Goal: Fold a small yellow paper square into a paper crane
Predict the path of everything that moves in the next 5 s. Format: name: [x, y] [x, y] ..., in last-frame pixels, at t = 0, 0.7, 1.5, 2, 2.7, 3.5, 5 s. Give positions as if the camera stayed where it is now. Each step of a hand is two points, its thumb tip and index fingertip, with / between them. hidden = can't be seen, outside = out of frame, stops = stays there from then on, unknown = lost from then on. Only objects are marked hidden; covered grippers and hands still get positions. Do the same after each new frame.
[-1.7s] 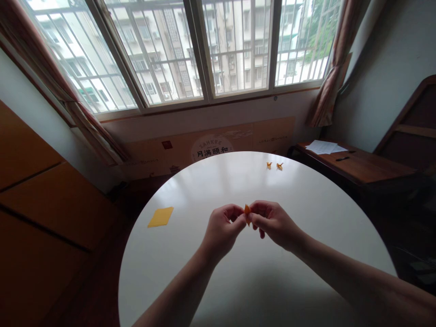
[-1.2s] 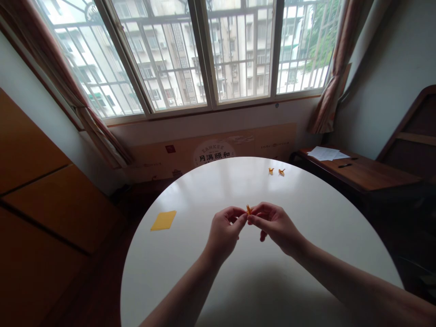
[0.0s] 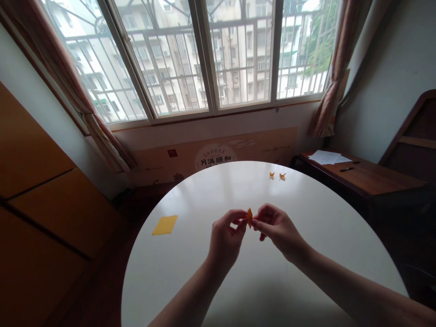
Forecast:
left hand: [247, 221]/[248, 218] [246, 223]/[249, 221] [248, 221]/[253, 226] [253, 222]/[247, 225] [252, 218]/[252, 222] [251, 221]/[253, 225] [252, 220]/[250, 225]
right hand: [249, 221]/[258, 221] [249, 221]/[255, 222] [251, 222]/[259, 221] [254, 223]/[257, 225] [251, 223]/[252, 223] [249, 223]/[250, 228] [250, 223]/[249, 226]

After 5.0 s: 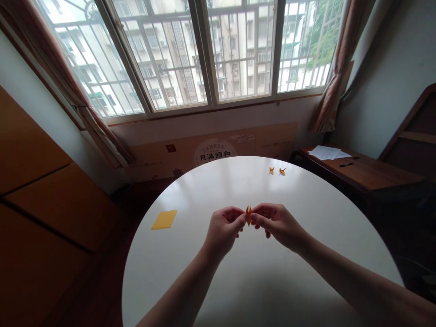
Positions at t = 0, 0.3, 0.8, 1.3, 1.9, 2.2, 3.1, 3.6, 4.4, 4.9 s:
partly folded yellow paper crane: [249, 215] [251, 210] [250, 215] [252, 219] [251, 220] [252, 216] [252, 222] [253, 221] [252, 223] [251, 231]
left hand: [251, 215]/[249, 220] [252, 214]/[249, 220] [253, 216]/[251, 216] [253, 219]/[253, 220] [249, 213]/[247, 213] [248, 214]/[248, 217] [250, 219]/[251, 222] [243, 213]/[243, 218] [249, 227]/[250, 228] [244, 238]/[246, 239]
right hand: [249, 217]/[248, 221] [250, 216]/[250, 217] [250, 221]/[251, 220] [253, 222]/[256, 223] [250, 219]/[253, 222] [252, 218]/[254, 219] [249, 224]/[251, 224] [252, 228]/[252, 230] [251, 230]/[253, 230] [257, 237]/[255, 240]

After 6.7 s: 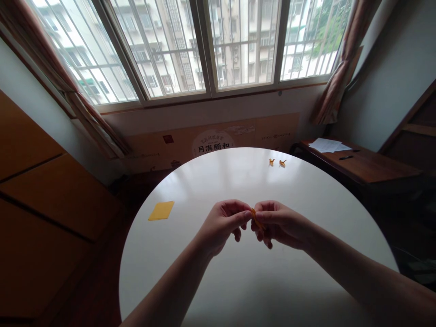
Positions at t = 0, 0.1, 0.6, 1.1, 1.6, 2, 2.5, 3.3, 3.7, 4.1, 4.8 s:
partly folded yellow paper crane: [256, 219] [256, 219] [257, 219] [255, 217] [252, 215] [254, 215] [254, 212] [254, 204] [250, 206] stops
left hand: [256, 213]/[252, 216] [257, 213]/[253, 217] [256, 213]/[253, 217] [245, 216]/[248, 216] [246, 218]/[249, 223] [248, 223]/[252, 225] [250, 220]/[256, 220] [251, 211]/[251, 210] [244, 206]/[245, 210] [244, 210]/[247, 213] [245, 215]/[249, 218]
right hand: [255, 215]/[259, 221] [255, 215]/[259, 221] [255, 215]/[260, 222] [252, 215]/[256, 219] [251, 218]/[252, 222] [253, 219]/[252, 220] [253, 215]/[252, 215] [254, 207]/[253, 208] [251, 207]/[246, 210] [249, 210]/[251, 216] [252, 212]/[253, 215]

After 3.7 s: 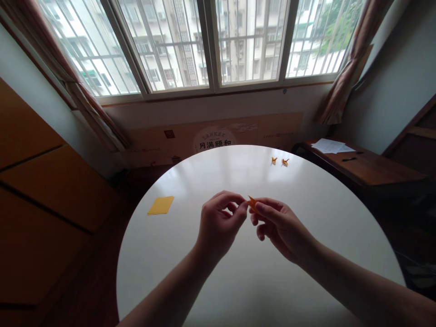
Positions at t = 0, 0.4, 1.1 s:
left hand: [246, 204]/[247, 208] [246, 208]/[249, 211] [248, 213]/[252, 216]
right hand: [254, 205]/[249, 207] [252, 208]/[254, 214] [255, 210]/[256, 213]

